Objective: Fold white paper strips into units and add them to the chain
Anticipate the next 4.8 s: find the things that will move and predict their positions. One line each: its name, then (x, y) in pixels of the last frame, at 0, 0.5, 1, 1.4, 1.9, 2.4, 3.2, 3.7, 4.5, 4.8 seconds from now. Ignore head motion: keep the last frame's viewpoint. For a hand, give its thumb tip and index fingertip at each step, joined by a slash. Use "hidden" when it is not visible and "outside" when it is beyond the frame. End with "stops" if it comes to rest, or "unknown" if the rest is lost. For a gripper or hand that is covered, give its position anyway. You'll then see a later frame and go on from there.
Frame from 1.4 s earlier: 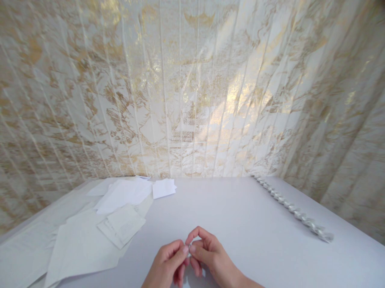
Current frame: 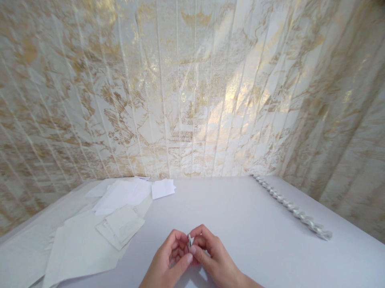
small folded white paper unit: (190, 243) (189, 248) (187, 248) (188, 251) (191, 258) (188, 246) (189, 254) (192, 244) (188, 254) (192, 248)
left hand: (193, 252)/(189, 248) (189, 248)/(184, 249) (189, 249)/(181, 247) (189, 245)/(182, 247) (191, 252)/(185, 260) (188, 247)/(187, 247) (189, 248)/(182, 247) (191, 246)/(192, 253) (191, 244)/(187, 256) (192, 245)/(191, 259)
right hand: (190, 247)/(189, 243) (192, 242)/(188, 249) (189, 243)/(192, 253) (186, 248)/(191, 253) (187, 245)/(192, 255) (190, 246)/(190, 246) (190, 247)/(189, 241) (195, 245)/(197, 247) (185, 252)/(191, 257) (187, 250)/(193, 250)

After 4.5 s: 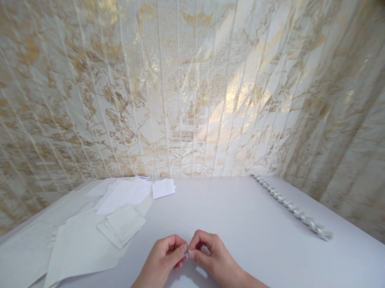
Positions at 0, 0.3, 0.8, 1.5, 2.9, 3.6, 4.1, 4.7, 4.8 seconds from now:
small folded white paper unit: (188, 253) (193, 247) (189, 249) (189, 242) (189, 243) (191, 245) (186, 246) stops
left hand: (191, 243)/(187, 256) (193, 244)/(191, 258) (194, 248)/(188, 259) (188, 249)/(189, 250) (185, 239)/(184, 247) (188, 246)/(187, 242) (186, 244)/(183, 257) (184, 239)/(183, 246) (184, 239)/(183, 249)
right hand: (186, 252)/(192, 256) (188, 249)/(193, 249) (189, 246)/(192, 247) (192, 240)/(194, 243) (195, 246)/(195, 250) (190, 248)/(189, 252) (189, 247)/(189, 259) (191, 239)/(183, 243) (191, 239)/(182, 244)

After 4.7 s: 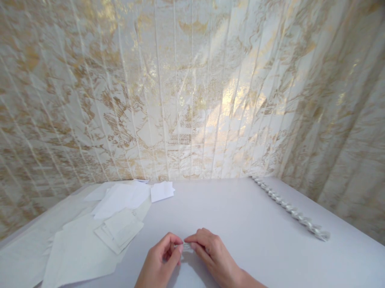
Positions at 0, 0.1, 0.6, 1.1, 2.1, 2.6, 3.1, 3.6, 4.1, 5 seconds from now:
small folded white paper unit: (186, 247) (186, 247) (185, 248) (187, 252) (188, 255) (186, 259) (185, 259) (215, 244) (336, 247) hidden
left hand: (183, 243)/(181, 250) (182, 242)/(181, 253) (183, 244)/(181, 255) (180, 251)/(182, 250) (183, 256)/(183, 247) (178, 252)/(181, 245) (177, 261)/(182, 246) (188, 257)/(186, 242) (187, 255)/(187, 248) (186, 258)/(189, 252)
right hand: (189, 242)/(181, 246) (189, 243)/(181, 248) (190, 245)/(182, 246) (197, 251)/(184, 243) (200, 259)/(186, 234) (194, 260)/(183, 238) (194, 263)/(181, 239) (223, 239)/(214, 238) (347, 248)/(350, 254) (289, 207)/(286, 204)

